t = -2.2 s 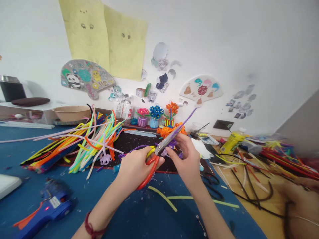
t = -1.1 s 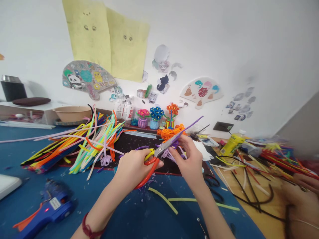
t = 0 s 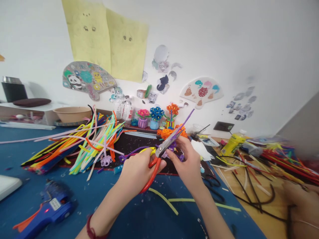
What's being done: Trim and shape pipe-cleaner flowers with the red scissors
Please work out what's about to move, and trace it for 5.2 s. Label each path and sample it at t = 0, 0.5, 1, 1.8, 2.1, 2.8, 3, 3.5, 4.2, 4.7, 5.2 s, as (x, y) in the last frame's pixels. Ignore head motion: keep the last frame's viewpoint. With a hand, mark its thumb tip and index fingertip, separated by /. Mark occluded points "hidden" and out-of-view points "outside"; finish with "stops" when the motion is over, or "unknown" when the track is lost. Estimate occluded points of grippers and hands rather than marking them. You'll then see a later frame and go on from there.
red and yellow handled scissors: (158, 153) (158, 154) (158, 154) (157, 155) (157, 154) (158, 154) (158, 154) (160, 158) (160, 159) (158, 158) (159, 160)
purple pipe cleaner: (182, 125) (183, 126) (182, 127) (184, 129) (185, 129) (180, 124) (180, 124) (186, 133) (186, 137) stops
left hand: (161, 162)/(152, 163) (163, 161)/(153, 164) (162, 161)/(152, 165) (161, 163)/(148, 167) (160, 163)/(148, 167) (161, 162)/(152, 167) (162, 161)/(152, 167) (165, 167)/(155, 171) (166, 167)/(152, 172) (162, 167)/(155, 165) (165, 168)/(152, 174)
right hand: (169, 150)/(172, 138) (168, 151)/(171, 139) (169, 150)/(171, 139) (170, 150)/(172, 138) (171, 149)/(174, 138) (169, 150)/(172, 137) (169, 151)/(172, 137) (180, 145)/(178, 146) (178, 148)/(177, 149) (177, 149)/(176, 151) (177, 150)/(175, 152)

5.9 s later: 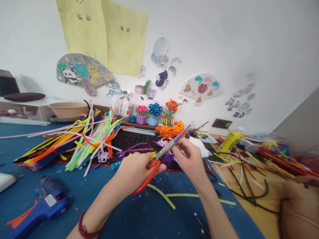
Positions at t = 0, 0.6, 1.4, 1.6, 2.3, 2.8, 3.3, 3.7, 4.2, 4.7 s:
red and yellow handled scissors: (158, 157) (158, 157) (157, 157) (157, 155) (155, 154) (141, 153) (149, 157) stops
purple pipe cleaner: (181, 136) (181, 135) (180, 135) (181, 135) (179, 135) (175, 133) (170, 134) (165, 137) stops
left hand: (163, 165)/(149, 170) (165, 165)/(149, 173) (164, 165)/(149, 173) (162, 164)/(149, 169) (159, 163)/(147, 168) (144, 162)/(137, 160) (153, 165)/(145, 167) (153, 164)/(144, 169) (156, 164)/(144, 171) (156, 164)/(143, 172)
right hand: (173, 147)/(172, 149) (174, 147)/(173, 149) (175, 147)/(176, 151) (174, 147)/(175, 151) (172, 148)/(172, 152) (168, 145)/(168, 148) (164, 148)/(163, 151) (161, 151)/(158, 153) stops

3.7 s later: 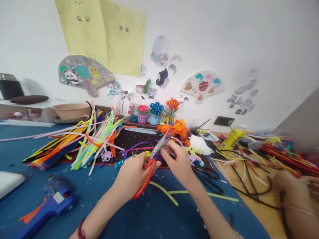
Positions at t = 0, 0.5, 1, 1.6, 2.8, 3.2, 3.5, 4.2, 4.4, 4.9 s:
red and yellow handled scissors: (152, 155) (152, 156) (152, 157) (146, 150) (144, 148) (144, 148) (144, 148) (145, 149) (146, 149) (152, 156)
purple pipe cleaner: (166, 135) (168, 137) (168, 137) (158, 130) (156, 127) (155, 128) (155, 127) (156, 130) (157, 131) (169, 136)
short light green pipe cleaner: (165, 191) (165, 191) (165, 191) (165, 191) (187, 171) (195, 191) (193, 189) (178, 145) (175, 150) hidden
long light green pipe cleaner: (203, 193) (203, 193) (203, 193) (203, 193) (203, 193) (203, 193) (203, 194) (195, 176) (194, 178) hidden
left hand: (155, 162)/(147, 168) (158, 163)/(146, 169) (158, 163)/(145, 170) (152, 156)/(140, 166) (150, 154)/(139, 165) (151, 153)/(140, 164) (150, 153)/(139, 163) (150, 153)/(138, 164) (150, 154)/(139, 164) (156, 162)/(143, 169)
right hand: (162, 149)/(159, 151) (162, 149)/(160, 152) (163, 150)/(160, 151) (162, 166)/(167, 171) (184, 169)/(187, 173) (199, 193)/(197, 190) (196, 189)/(199, 196) (181, 150)/(184, 150) (170, 141)/(171, 143) (164, 146)/(164, 147)

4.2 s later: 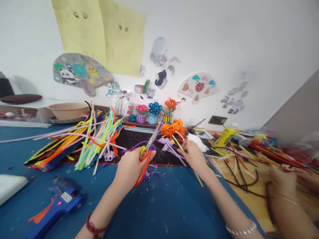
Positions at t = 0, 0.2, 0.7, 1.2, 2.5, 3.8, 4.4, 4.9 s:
red and yellow handled scissors: (148, 148) (148, 148) (155, 155) (156, 157) (157, 159) (155, 157) stops
purple pipe cleaner: (158, 129) (159, 131) (171, 135) (172, 138) (170, 139) (170, 140) (167, 140) (167, 139)
left hand: (153, 152)/(142, 162) (153, 152)/(143, 163) (159, 160)/(147, 167) (161, 162)/(149, 169) (162, 163)/(152, 170) (160, 163)/(148, 170) (160, 161)/(147, 170) (159, 163)/(147, 173)
right hand: (180, 148)/(183, 148) (171, 140)/(172, 142) (167, 145)/(166, 146) (169, 144)/(169, 146) (167, 146)/(167, 149) (167, 148)/(165, 149) (165, 150)/(163, 152) (165, 149)/(163, 151)

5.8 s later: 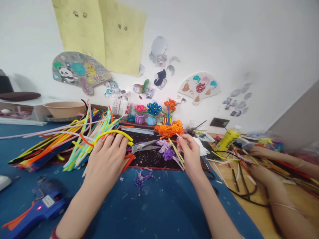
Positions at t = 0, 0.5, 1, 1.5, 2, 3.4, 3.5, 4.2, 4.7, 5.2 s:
red and yellow handled scissors: (134, 149) (144, 154) (148, 159) (149, 161) (149, 160) (142, 151) (140, 150) (139, 149) (141, 148) (147, 156)
purple pipe cleaner: (177, 136) (167, 141) (173, 140) (174, 140) (174, 140) (154, 156) (153, 156) (157, 152) (169, 143) (182, 139)
left hand: (127, 152)/(125, 146) (148, 161)/(138, 162) (150, 166)/(140, 170) (151, 168)/(140, 175) (151, 167)/(139, 175) (158, 162)/(147, 163) (157, 162)/(145, 162) (154, 161)/(143, 160) (148, 156)/(142, 158) (148, 163)/(141, 157)
right hand: (179, 137)/(180, 141) (169, 143)/(170, 145) (176, 140)/(177, 140) (177, 140)/(177, 140) (178, 140)/(178, 141) (154, 153)/(154, 155) (154, 153)/(153, 155) (160, 149)/(158, 152) (173, 141)/(173, 143) (191, 136)/(192, 139)

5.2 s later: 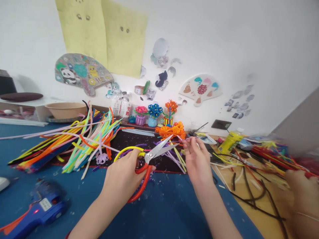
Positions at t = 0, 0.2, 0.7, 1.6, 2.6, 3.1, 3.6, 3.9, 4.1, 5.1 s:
purple pipe cleaner: (183, 141) (184, 142) (189, 140) (190, 140) (185, 133) (186, 140) (181, 141) (184, 141) stops
left hand: (148, 166)/(142, 159) (149, 168)/(142, 162) (148, 168)/(143, 164) (151, 171)/(143, 170) (152, 172)/(146, 168) (150, 171)/(143, 169) (147, 164)/(141, 157) (150, 167)/(143, 159) (149, 167)/(142, 159) (150, 170)/(144, 165)
right hand: (192, 138)/(193, 141) (195, 138)/(195, 141) (198, 138)/(198, 140) (199, 138)/(200, 140) (187, 139)/(186, 139) (188, 139)/(187, 144) (186, 141)/(185, 146) (186, 142)/(187, 146) (187, 141)/(187, 146) (192, 143)/(191, 147)

